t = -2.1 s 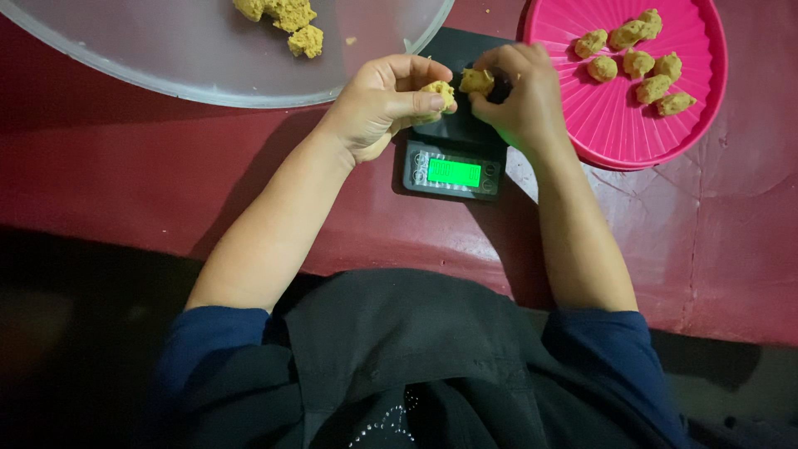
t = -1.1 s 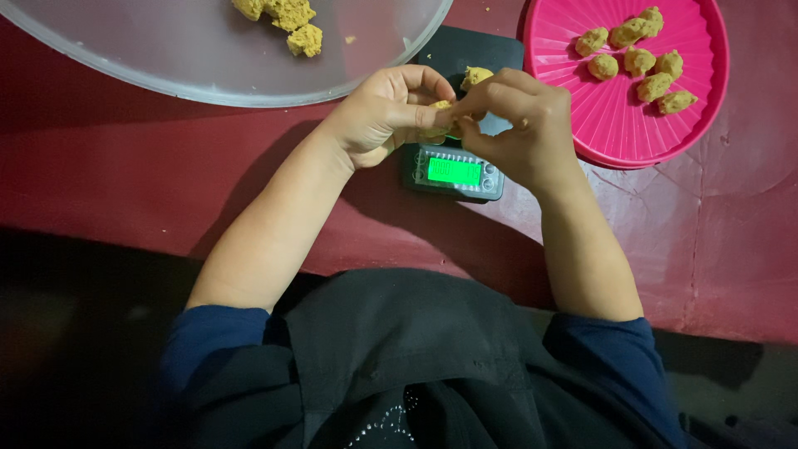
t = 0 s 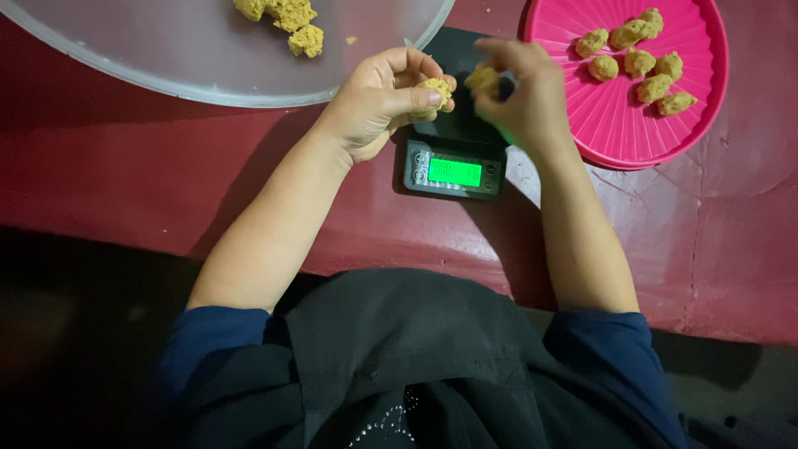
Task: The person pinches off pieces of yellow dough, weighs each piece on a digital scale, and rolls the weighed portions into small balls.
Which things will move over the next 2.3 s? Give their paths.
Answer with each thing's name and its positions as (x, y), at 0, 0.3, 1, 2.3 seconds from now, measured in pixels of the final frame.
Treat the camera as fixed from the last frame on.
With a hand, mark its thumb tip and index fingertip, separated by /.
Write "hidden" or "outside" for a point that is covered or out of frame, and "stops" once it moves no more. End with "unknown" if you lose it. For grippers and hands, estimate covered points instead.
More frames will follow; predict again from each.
yellow dough portion: (483, 81) (607, 47) (631, 84) hidden
yellow dough portion: (435, 91) (465, 108) (466, 83) hidden
left hand: (445, 98)/(437, 78) (475, 117)/(480, 93) (473, 87)/(485, 55) outside
right hand: (479, 87)/(477, 45) (611, 36)/(604, 31) (706, 9)/(673, 34) (598, 31)/(604, 33)

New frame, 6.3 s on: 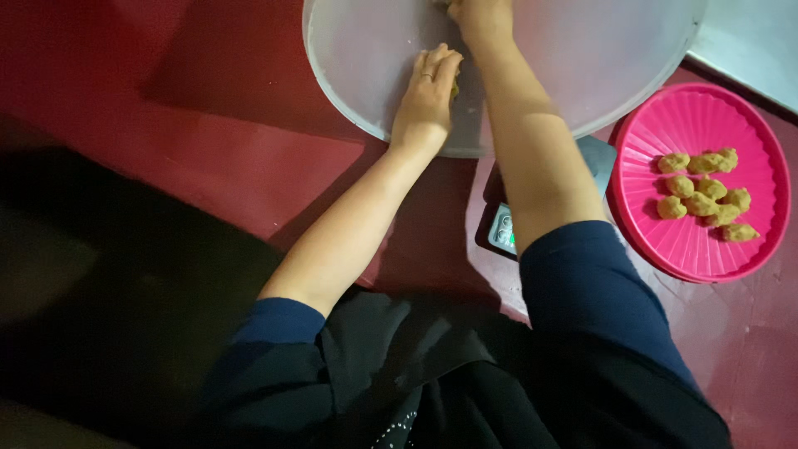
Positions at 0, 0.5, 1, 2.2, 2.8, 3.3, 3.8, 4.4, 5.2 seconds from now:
yellow dough log: hidden hidden hidden (566, 218) (545, 209) (501, 168) (495, 157) (511, 192) (532, 190)
yellow dough portion: hidden hidden hidden hidden (599, 214) (571, 169) hidden hidden (588, 172)
rough lump of yellow dough: (454, 87) (445, 74) (460, 95) stops
left hand: (436, 88)/(455, 61) (454, 63)/(434, 18) (488, 94)/(530, 81) (587, 230)/(592, 201) (574, 222)/(576, 210) (534, 169)/(526, 159) (526, 152)/(522, 146) (549, 192)/(549, 185) (556, 196)/(555, 170)

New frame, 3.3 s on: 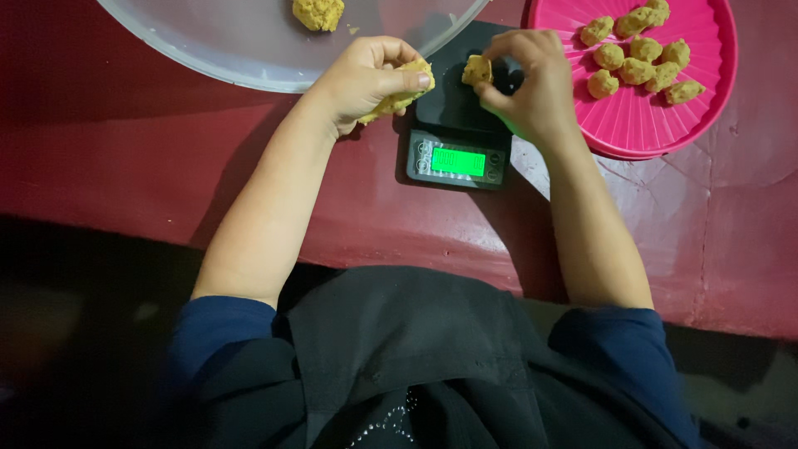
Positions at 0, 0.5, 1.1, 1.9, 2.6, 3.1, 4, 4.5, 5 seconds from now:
yellow dough log: (397, 91) (381, 79) (407, 115) (428, 106) (411, 89) (413, 95) (425, 88) (443, 102) (424, 107)
yellow dough portion: (476, 71) hidden hidden (479, 68) (479, 68) (480, 71) (563, 31) (612, 6) (612, 6)
left hand: (431, 81)/(422, 74) (411, 63)/(408, 58) (444, 103)/(447, 95) (454, 106)/(446, 75) (435, 72)/(422, 55) (438, 77)/(428, 59) (432, 77)/(437, 55) (452, 100)/(445, 74) (444, 110)/(449, 82)
right hand: (482, 83)/(488, 58) (464, 29)/(483, 11) (444, 101)/(432, 88) (473, 102)/(473, 97) (518, 52)/(513, 52) (495, 84)/(488, 39) outside/(659, 20) (473, 104)/(467, 61) (477, 101)/(471, 75)

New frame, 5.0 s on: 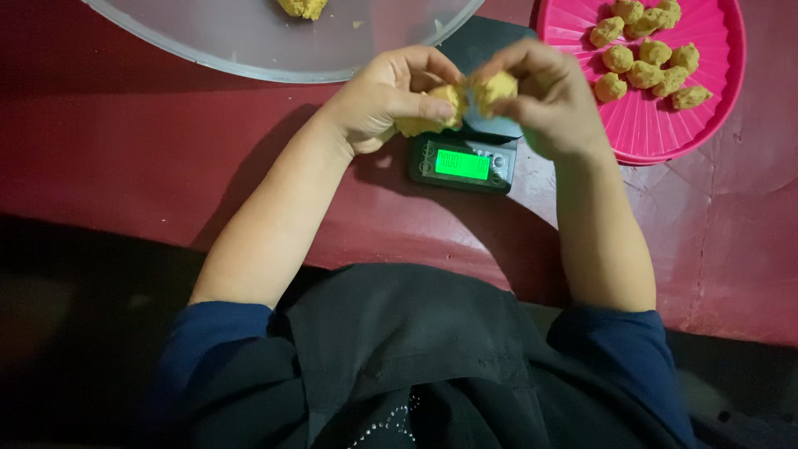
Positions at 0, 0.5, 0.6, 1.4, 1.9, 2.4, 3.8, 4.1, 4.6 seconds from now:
yellow dough log: (433, 110) (425, 92) (426, 93) (428, 93) (428, 95) (428, 95) (433, 95) (430, 84) (430, 84)
yellow dough portion: (495, 91) (488, 74) (488, 74) (488, 74) (486, 72) (489, 74) (489, 74) (489, 75) (594, 47)
left hand: (453, 114)/(459, 84) (446, 84)/(442, 58) (448, 85)/(444, 59) (449, 86)/(446, 63) (449, 88)/(445, 63) (451, 89)/(446, 65) (445, 84)/(447, 64) (432, 75)/(441, 49) (434, 75)/(442, 49)
right hand: (488, 105)/(483, 78) (505, 81)/(509, 52) (529, 71)/(523, 49) (516, 87)/(508, 50) (493, 91)/(509, 69) (516, 83)/(504, 65) (505, 79)/(508, 62) (487, 92)/(493, 55) (591, 28)/(602, 24)

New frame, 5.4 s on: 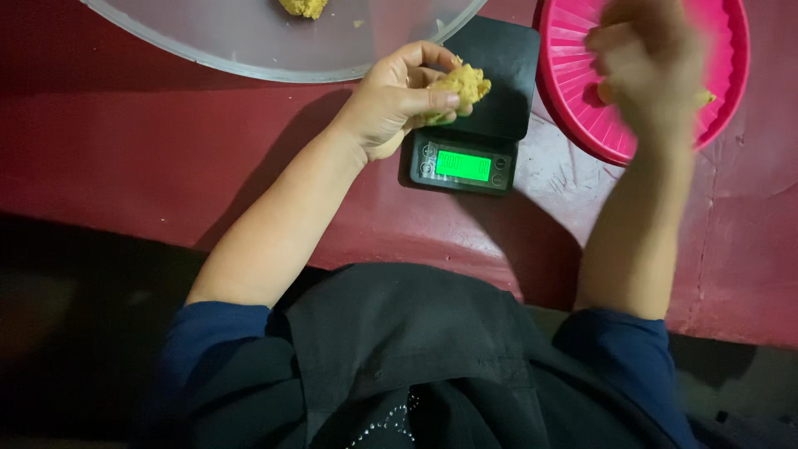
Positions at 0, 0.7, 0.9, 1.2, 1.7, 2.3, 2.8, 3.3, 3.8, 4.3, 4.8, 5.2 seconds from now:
yellow dough log: (455, 92) (440, 92) (440, 86) (444, 106) (443, 105) (442, 93) (441, 94) (440, 108) (447, 98) (442, 84) stops
yellow dough portion: (614, 45) (635, 41) stops
yellow dough portion: hidden (501, 70) (486, 76) (487, 80) (487, 80) (487, 82) (486, 76) (486, 76) (486, 76) (483, 82) (487, 82) (521, 69)
left hand: (459, 100)/(452, 69) (450, 92)/(448, 70) (450, 86)/(447, 65) (459, 106)/(459, 85) (462, 103)/(459, 85) (454, 88)/(452, 74) (455, 91)/(453, 75) (461, 88)/(459, 82) (461, 96)/(458, 79) (448, 80)/(446, 63) stops
right hand: (611, 38)/(601, 11) (498, 96)/(492, 57) (495, 90)/(496, 61) (469, 111)/(461, 62) (472, 101)/(464, 92) (493, 101)/(509, 77) (523, 84)/(511, 78) (464, 99)/(457, 92) (475, 91)/(477, 87) (507, 70)/(497, 64) (487, 92)/(495, 61) (580, 39)/(592, 29)

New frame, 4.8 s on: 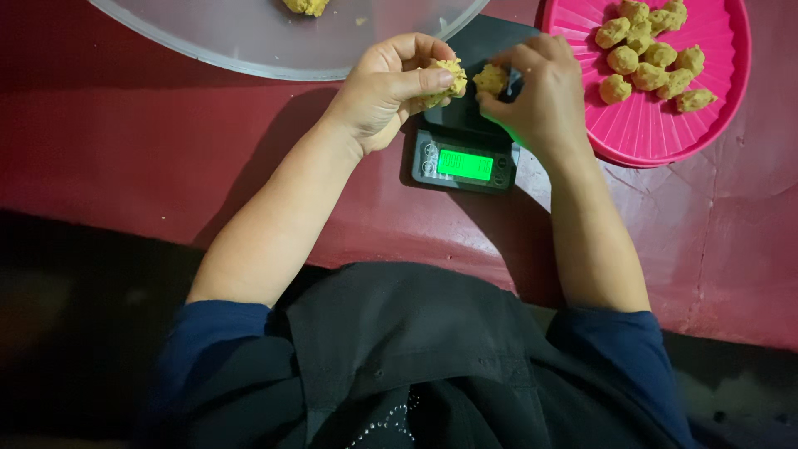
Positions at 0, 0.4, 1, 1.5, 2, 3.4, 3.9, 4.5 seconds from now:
yellow dough log: (445, 81) (447, 84) (463, 86) (451, 107) (449, 74) (457, 92) (456, 90) (461, 95)
yellow dough portion: (490, 80) (525, 68) (582, 48) (640, 27) stops
yellow dough portion: hidden hidden hidden (484, 102) (489, 74) (488, 85) stops
left hand: (452, 77)/(449, 60) (453, 81)/(451, 62) (464, 104)/(462, 65) (466, 113)/(464, 89) (452, 83)/(450, 61) (460, 98)/(457, 79) (460, 98)/(456, 79) (456, 102)/(452, 71)
right hand: (489, 90)/(499, 59) (584, 37)/(596, 27) (649, 9)/outside (469, 114)/(465, 96) (493, 91)/(495, 59) (505, 78)/(497, 73) (524, 96)/(508, 55) (483, 122)/(459, 72)

